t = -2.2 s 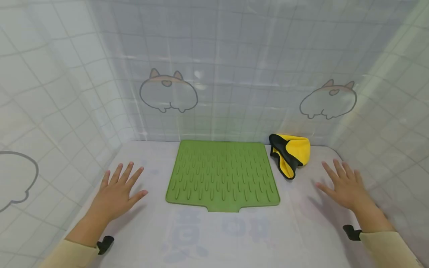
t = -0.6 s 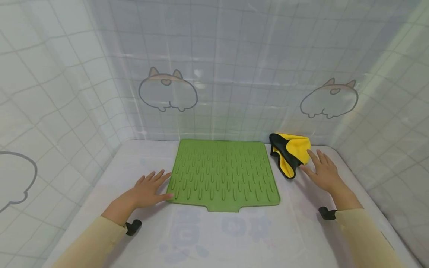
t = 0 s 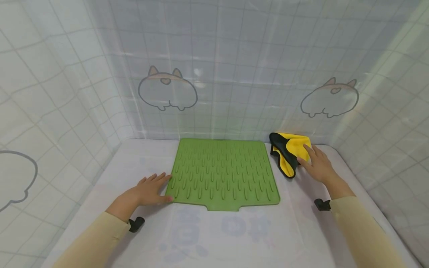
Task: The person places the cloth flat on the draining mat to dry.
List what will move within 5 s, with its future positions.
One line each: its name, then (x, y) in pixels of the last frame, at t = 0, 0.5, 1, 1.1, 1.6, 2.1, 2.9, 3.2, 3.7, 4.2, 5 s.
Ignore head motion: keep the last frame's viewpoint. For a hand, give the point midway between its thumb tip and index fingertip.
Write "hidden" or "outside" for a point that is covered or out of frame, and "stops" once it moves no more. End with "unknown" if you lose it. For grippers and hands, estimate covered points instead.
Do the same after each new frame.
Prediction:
yellow and black cloth: (290, 151) (290, 151) (290, 152) (289, 152) (289, 152) (289, 152) (288, 153) (288, 153) (287, 153) (284, 152) (278, 148)

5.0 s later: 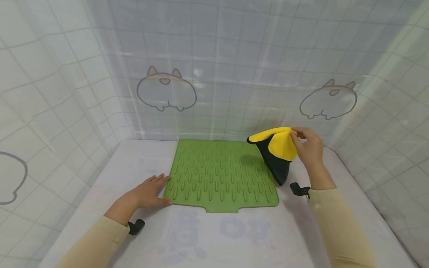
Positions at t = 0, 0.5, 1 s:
yellow and black cloth: (276, 150) (270, 145) (263, 142)
right hand: (288, 132) (282, 126) (277, 122)

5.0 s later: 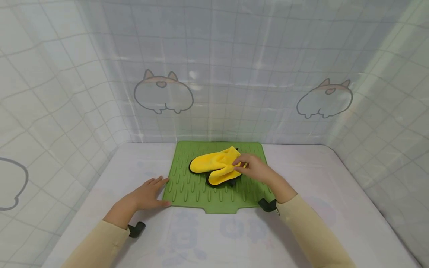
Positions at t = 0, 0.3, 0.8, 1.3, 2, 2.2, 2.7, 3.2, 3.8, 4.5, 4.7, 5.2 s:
left hand: (163, 193) (163, 193) (171, 177) (183, 163) (193, 161) (194, 161) (194, 164) (190, 163) (176, 154) (181, 172) (181, 169) (179, 174)
right hand: (228, 169) (233, 169) (237, 172) (235, 176) (234, 175) (234, 173) (231, 169) (239, 162) (247, 155) (249, 162) (247, 168) (248, 174)

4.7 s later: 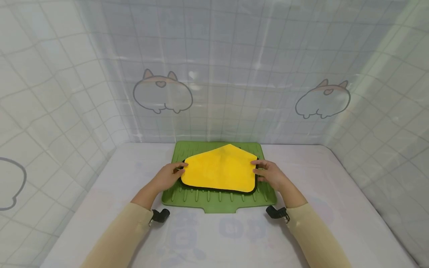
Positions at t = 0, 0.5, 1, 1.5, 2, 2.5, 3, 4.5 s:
left hand: (180, 169) (179, 174) (180, 186) (181, 184) (181, 170) (184, 168) (186, 167) (188, 164)
right hand: (246, 167) (247, 173) (249, 176) (251, 176) (252, 163) (249, 161) stops

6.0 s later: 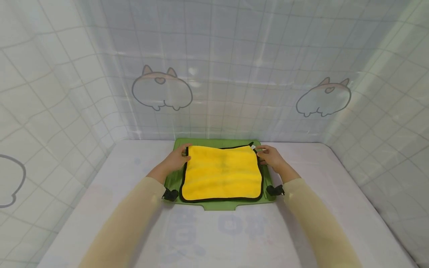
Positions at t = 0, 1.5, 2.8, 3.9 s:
left hand: (185, 150) (189, 154) (186, 159) (184, 177)
right hand: (252, 151) (245, 152) (244, 154) (247, 172)

